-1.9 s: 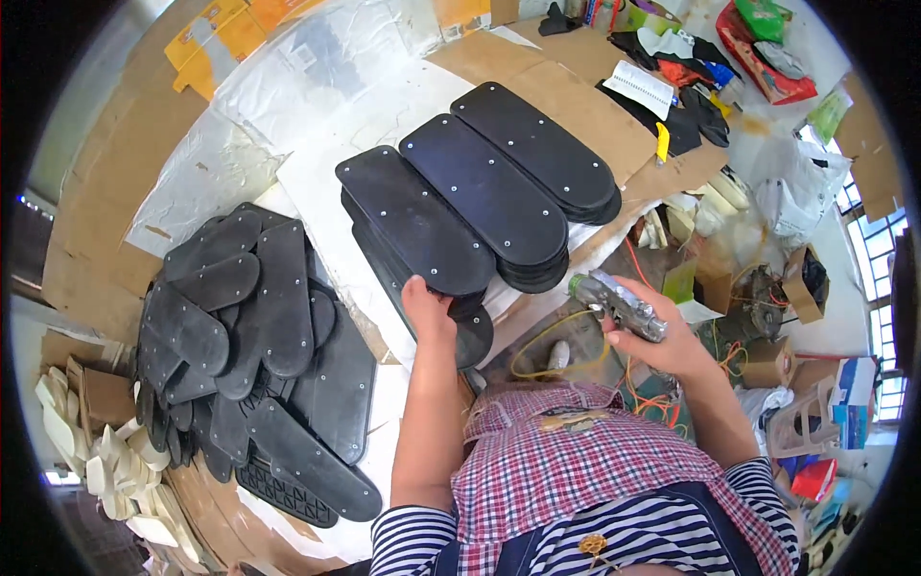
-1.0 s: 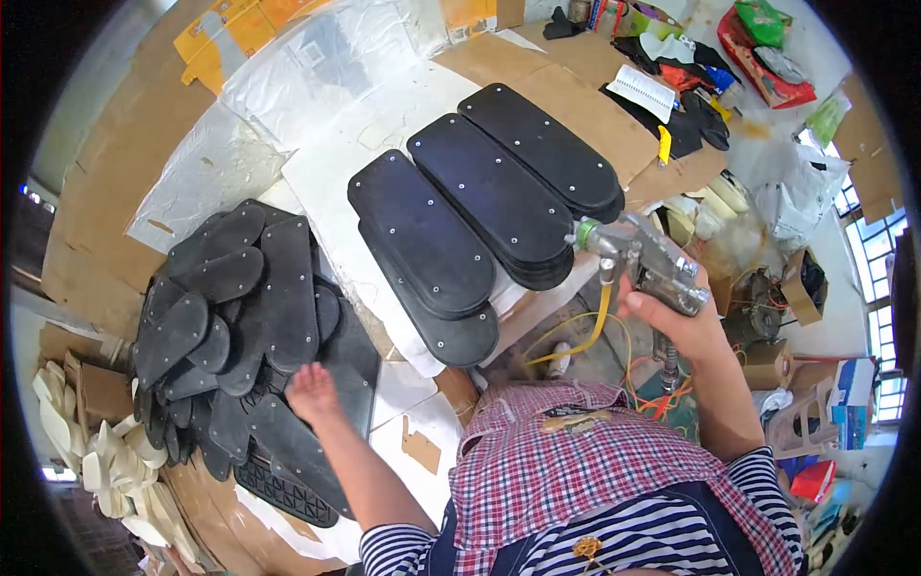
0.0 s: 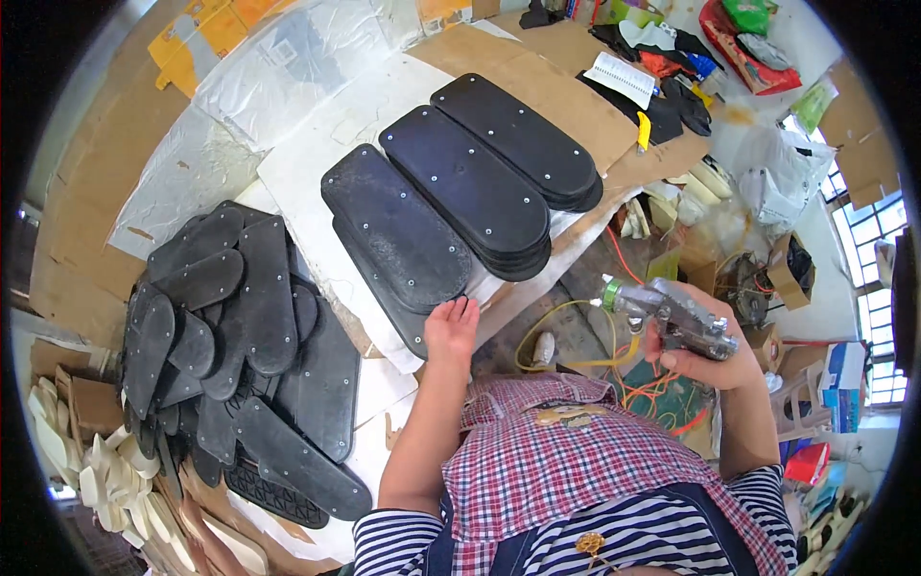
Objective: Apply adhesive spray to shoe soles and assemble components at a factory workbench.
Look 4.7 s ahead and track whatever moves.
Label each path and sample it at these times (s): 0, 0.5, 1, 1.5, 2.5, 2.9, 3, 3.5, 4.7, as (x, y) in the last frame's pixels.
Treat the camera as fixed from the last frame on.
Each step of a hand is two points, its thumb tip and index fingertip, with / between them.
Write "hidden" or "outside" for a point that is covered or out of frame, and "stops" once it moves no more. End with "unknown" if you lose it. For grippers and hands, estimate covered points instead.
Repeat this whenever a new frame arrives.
metal spray gun: (671, 312) (647, 279) (604, 292) (614, 289) (608, 288) (594, 289) (591, 286) (583, 255) (651, 287)
black oblong plate: (396, 226) (396, 226) (397, 216) (401, 213) (404, 207) (308, 196) (266, 233) (155, 367) (155, 367)
left hand: (444, 302)/(453, 298) (408, 306)/(405, 298) (428, 283)/(404, 288) (429, 276)/(400, 281) (391, 241)/(395, 244) (332, 241)/(337, 253) (250, 276)/(260, 278) (282, 383)/(292, 378) (394, 301)/(405, 301)
right hand: (662, 362)/(652, 289) (631, 328)/(623, 259) (595, 328)/(589, 274) (605, 324)/(599, 267) (600, 323)/(594, 265) (588, 325)/(579, 265) (584, 325)/(572, 264) (576, 299)/(563, 232) (636, 335)/(628, 259)

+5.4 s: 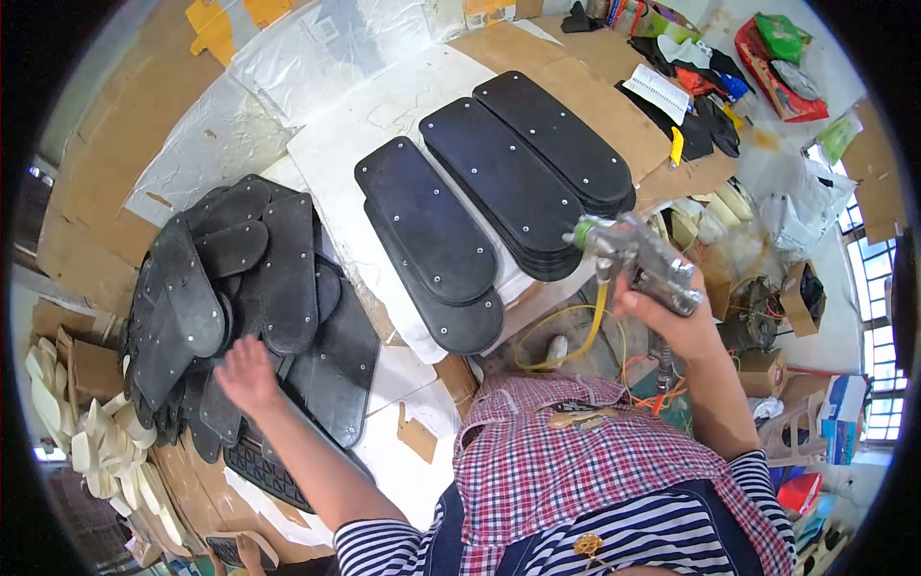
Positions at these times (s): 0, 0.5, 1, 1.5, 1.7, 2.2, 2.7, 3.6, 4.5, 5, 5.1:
metal spray gun: (642, 261) (673, 292) (686, 330) (661, 315) (658, 314) (653, 308) (634, 300) (629, 274) (695, 329) (690, 301) (680, 301)
black oblong plate: (426, 219) (426, 219) (426, 219) (423, 212) (427, 211) (422, 207) (355, 223) (143, 321) stops
black oblong plate: hidden hidden hidden hidden hidden hidden (414, 236) (414, 236) (425, 216) stops
left hand: (219, 366)/(232, 345) (409, 310)/(414, 309) (429, 307)/(434, 306) (437, 267)/(435, 271) (440, 266)/(439, 266) (432, 262)/(427, 266) (339, 252)/(354, 259) (360, 342)/(369, 339) (435, 275)/(437, 279) (426, 260)/(421, 262) (423, 257)/(419, 258)
right hand: (627, 304)/(624, 246) (661, 333)/(656, 268) (676, 378)/(667, 311) (650, 356)/(646, 293) (647, 355)/(645, 290) (642, 347)/(638, 285) (626, 343)/(616, 278) (619, 318)/(612, 252) (681, 372)/(677, 303) (673, 340)/(673, 277) (666, 339)/(666, 278)

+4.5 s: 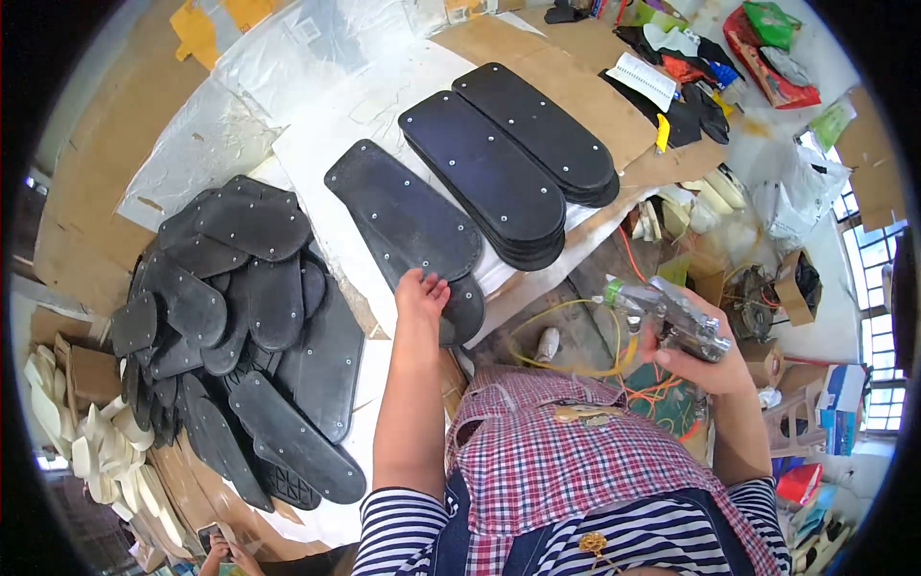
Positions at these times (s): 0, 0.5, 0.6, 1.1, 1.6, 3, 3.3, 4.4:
metal spray gun: (672, 314) (667, 285) (657, 285) (617, 288) (616, 254) (686, 329) (707, 308) (696, 186)
black oblong plate: (403, 210) (407, 209) (402, 209) (377, 205) (195, 281) stops
black oblong plate: (459, 311) (459, 311) (459, 311) (459, 311) (459, 311) (459, 311) (414, 255) (179, 204)
left hand: (418, 269)/(421, 273) (410, 254)/(406, 257) (407, 252)/(404, 253) (351, 239)/(357, 240) (237, 373)/(247, 364) (378, 355)/(383, 354) (400, 333)/(411, 332) (143, 280)/(160, 259)
right hand: (658, 358)/(653, 287) (650, 326)/(649, 261) (643, 324)/(643, 262) (607, 327)/(600, 267) (602, 298)/(596, 238) (690, 364)/(664, 316) (707, 344)/(688, 291) (701, 216)/(680, 170)

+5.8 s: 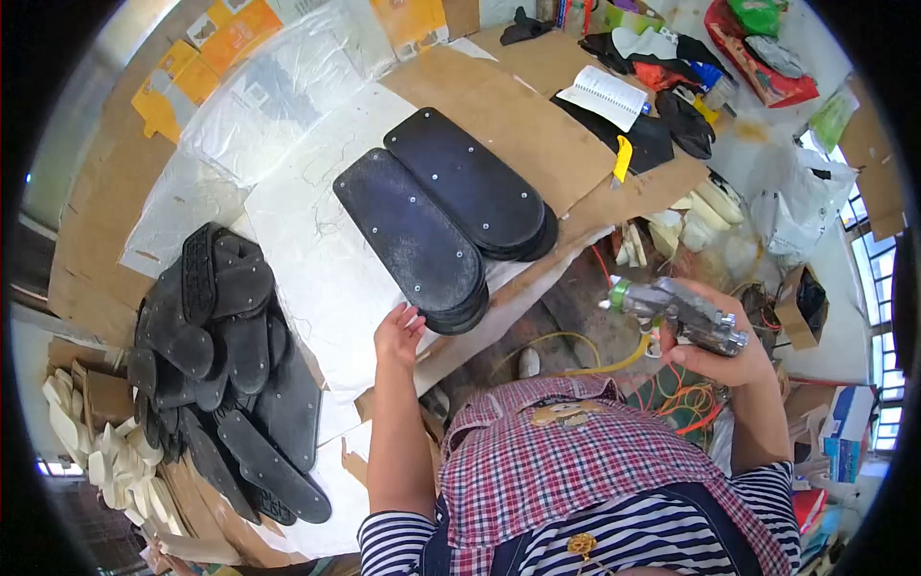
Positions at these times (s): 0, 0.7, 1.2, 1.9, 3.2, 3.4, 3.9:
metal spray gun: (681, 312) (643, 287) (547, 276) (551, 264) (548, 257) stops
black oblong plate: (407, 229) (300, 253) (174, 351) stops
left hand: (397, 309)/(405, 305) (277, 297)/(283, 281) (319, 368)/(321, 366) (353, 420)/(367, 417) (365, 418)/(384, 413) (369, 418)/(387, 412) (376, 407)/(390, 402)
right hand: (676, 360)/(662, 286) (637, 334)/(623, 263) (558, 309)/(543, 274) (563, 299)/(533, 256) (560, 287)/(530, 250) (562, 286)/(533, 249) (566, 281)/(537, 244)

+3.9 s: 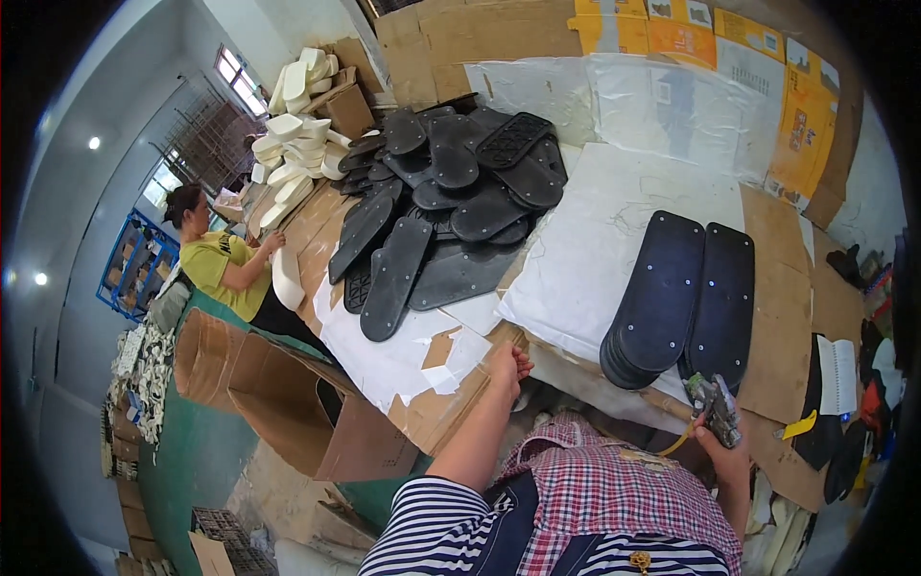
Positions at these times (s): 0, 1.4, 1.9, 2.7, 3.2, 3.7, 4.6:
metal spray gun: (714, 406) (792, 492) (747, 565) (762, 566) (766, 496) (742, 436) (695, 420)
black oblong plate: (725, 301) (725, 301) (725, 301) (725, 301) (702, 277) (472, 137) (472, 137)
left hand: (509, 342)/(519, 351) (555, 357)/(556, 366) (579, 366)/(581, 373) (690, 379)/(696, 384) (667, 289)/(669, 298) (421, 180)/(454, 166) (518, 326)/(528, 337)
right hand: (700, 429)/(714, 392) (766, 499)/(788, 477) outside/(758, 546) (741, 574)/(778, 542) (740, 513)/(768, 479) (721, 457)/(745, 421) (675, 443)/(689, 418)

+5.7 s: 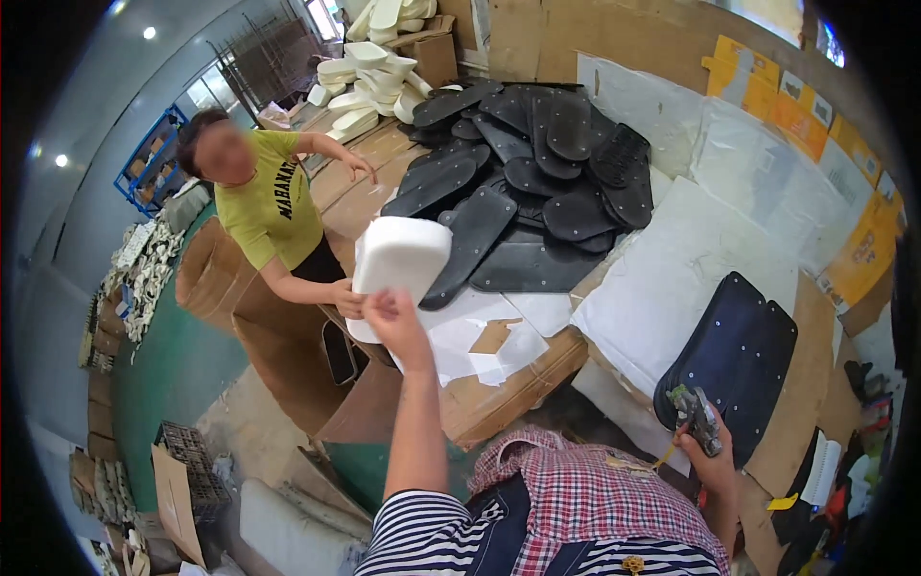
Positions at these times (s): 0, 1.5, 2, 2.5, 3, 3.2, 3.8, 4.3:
metal spray gun: (696, 418) (710, 418) (723, 427) (721, 394) (723, 385) (717, 385) (706, 399) (707, 394)
white foam pad: (397, 269) (586, 325) (601, 316) (623, 305) (631, 298) stops
left hand: (401, 293)/(381, 291) (634, 304)/(614, 274) (650, 279)/(647, 259) (645, 281)/(656, 269) (647, 284)/(656, 281) stops
right hand: (683, 439)/(694, 400) (689, 433)/(717, 399) (705, 437)/(731, 411) (700, 407)/(730, 377) (698, 399)/(732, 367) (692, 400)/(726, 368) (678, 412)/(715, 381) (678, 406)/(713, 379)

